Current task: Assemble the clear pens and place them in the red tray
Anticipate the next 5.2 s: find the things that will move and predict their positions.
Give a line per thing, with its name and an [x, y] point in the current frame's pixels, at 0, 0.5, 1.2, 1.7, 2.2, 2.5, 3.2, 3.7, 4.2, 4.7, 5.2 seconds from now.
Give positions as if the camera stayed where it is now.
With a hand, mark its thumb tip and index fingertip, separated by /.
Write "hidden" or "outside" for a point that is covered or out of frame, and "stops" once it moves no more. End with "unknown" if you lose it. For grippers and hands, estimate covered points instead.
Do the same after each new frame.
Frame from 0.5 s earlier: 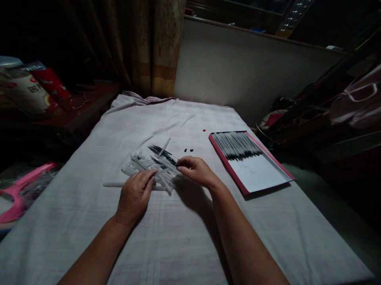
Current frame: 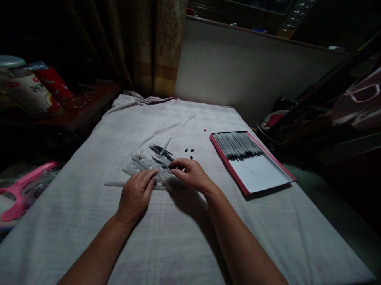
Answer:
clear pen barrel: [161, 170] [160, 171] [160, 171] [162, 173] [162, 174] [162, 174] [161, 174] [162, 175] [164, 176] [197, 167] [199, 167]
left hand: [154, 178]/[158, 171] [155, 178]/[158, 172] [155, 178]/[159, 173] [157, 179]/[161, 174] [157, 179]/[161, 174] [157, 179]/[160, 174] [157, 179]/[160, 174] [156, 179]/[160, 174] [160, 181]/[163, 176] [156, 165]/[158, 162] [168, 164]/[166, 163]
right hand: [172, 171]/[166, 169] [170, 169]/[166, 170] [172, 171]/[168, 171] [170, 167]/[175, 181] [171, 168]/[175, 179] [174, 172]/[172, 173] [172, 171]/[173, 175] [172, 171]/[172, 175] [169, 176]/[167, 175] [205, 170]/[204, 172] [210, 169]/[205, 168]

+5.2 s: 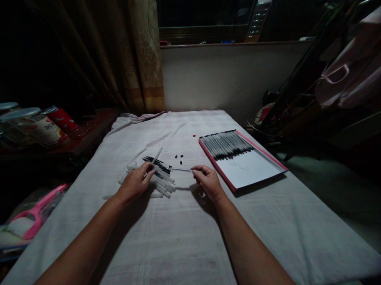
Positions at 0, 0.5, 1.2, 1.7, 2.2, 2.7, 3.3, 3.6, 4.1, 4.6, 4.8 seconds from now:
clear pen barrel: [183, 170] [176, 177] [171, 185] [184, 170] [241, 136] [238, 139] hidden hidden hidden hidden hidden
clear pen barrel: [157, 157] [157, 157] [157, 157] [157, 157] [157, 157] [157, 157] [157, 157] [158, 156] [152, 177] [154, 171] [155, 171]
left hand: [156, 172]/[155, 171] [164, 180]/[161, 179] [165, 186]/[162, 186] [158, 178]/[158, 176] [145, 173]/[150, 182] [146, 173]/[149, 177] [124, 172]/[129, 172] [126, 168]/[130, 170] [153, 182]/[156, 176] [147, 180]/[152, 172] [148, 179]/[152, 173]
right hand: [192, 171]/[190, 171] [189, 175]/[187, 176] [182, 185]/[180, 189] [194, 170]/[193, 174] [241, 140]/[244, 141] [238, 143]/[238, 142] [168, 158]/[164, 154] [160, 157]/[159, 155] [157, 175]/[154, 176] [167, 166]/[169, 166] [168, 165]/[170, 165]

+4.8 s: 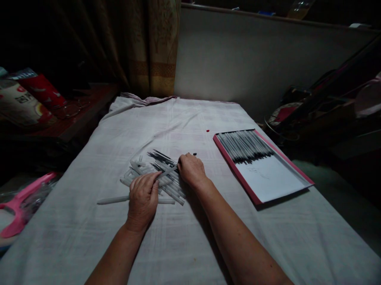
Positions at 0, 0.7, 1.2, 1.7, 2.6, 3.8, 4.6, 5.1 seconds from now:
black ink refill: hidden [191, 157] [190, 159] [171, 167] hidden hidden hidden hidden
small black end cap: [191, 167] [191, 167] [191, 167] [191, 167] [187, 167] [183, 163] [181, 162] [176, 165]
right hand: [179, 163]/[180, 163] [207, 147]/[206, 148] [202, 149]/[203, 150] [185, 162]/[179, 159] [190, 168]/[185, 168] [182, 167]/[184, 161] [181, 164]/[178, 159] [174, 170]/[175, 164]

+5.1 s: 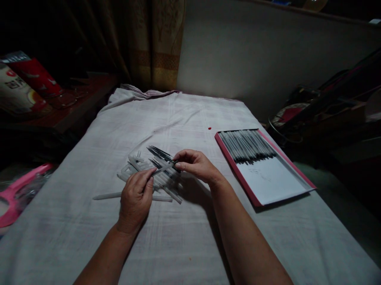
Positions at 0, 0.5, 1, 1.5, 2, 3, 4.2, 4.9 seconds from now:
clear pen barrel: [163, 169] [163, 170] [164, 170] [164, 170] [165, 171] [165, 171] [164, 170] [173, 179]
left hand: [152, 178]/[156, 169] [152, 179]/[158, 169] [153, 180]/[159, 170] [153, 180]/[159, 170] [153, 180]/[159, 171] [154, 180]/[160, 171] [153, 180]/[160, 171] [162, 183]/[164, 178]
right hand: [173, 167]/[174, 161] [174, 166]/[174, 167] [176, 168]/[175, 167] [176, 168]/[176, 168] [175, 165]/[177, 170] [174, 165]/[181, 174] [174, 162]/[182, 173] [187, 181]/[184, 181]

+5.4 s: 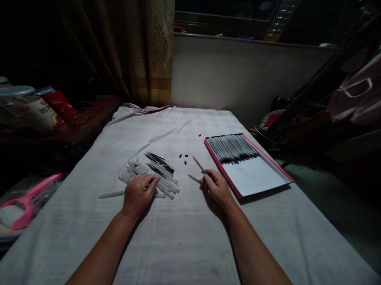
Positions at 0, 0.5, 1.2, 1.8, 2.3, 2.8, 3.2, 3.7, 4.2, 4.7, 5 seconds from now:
clear pen barrel: [200, 166] [198, 169] [196, 171] [179, 188] [177, 189] [176, 191] [176, 195] [173, 198] [172, 196] [240, 148] [247, 139]
left hand: [158, 178]/[156, 182] [145, 178]/[146, 176] [151, 187]/[152, 185] [160, 190]/[162, 185] [162, 188]/[164, 185] [165, 193]/[165, 191] [168, 196]/[162, 204] [166, 196]/[159, 208] [167, 194]/[158, 206] [149, 179]/[155, 185] [152, 182]/[154, 185]
right hand: [202, 175]/[200, 173] [202, 176]/[200, 176] [201, 177]/[198, 176] [191, 190]/[185, 189] [189, 192]/[183, 191] [188, 194]/[182, 193] [187, 198]/[183, 200] [183, 200]/[178, 202] [181, 199]/[177, 203] [239, 150]/[237, 151] [249, 144]/[249, 145]

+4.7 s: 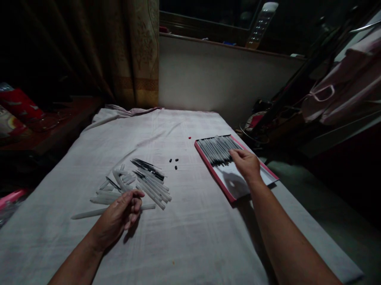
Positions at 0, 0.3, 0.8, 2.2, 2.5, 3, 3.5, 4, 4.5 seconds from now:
clear pen barrel: [230, 150] [235, 141] [235, 142] hidden hidden hidden hidden hidden hidden
clear pen barrel: hidden hidden hidden [159, 189] [147, 199] [142, 194] [141, 192] [143, 191] [139, 199]
black ink refill: hidden hidden hidden hidden hidden [161, 174] [171, 173] [170, 180] [155, 191]
left hand: [135, 192]/[142, 196] [138, 194]/[142, 197] [138, 193]/[142, 196] [127, 193]/[132, 192] [145, 206]/[150, 195] [142, 199]/[145, 193] stops
right hand: [229, 152]/[227, 153] [237, 145]/[237, 146] [235, 146]/[234, 146] [167, 190]/[167, 189] [155, 199]/[150, 198] [169, 177]/[169, 176] [187, 169]/[187, 170] [190, 168]/[193, 171] [173, 178]/[175, 180]

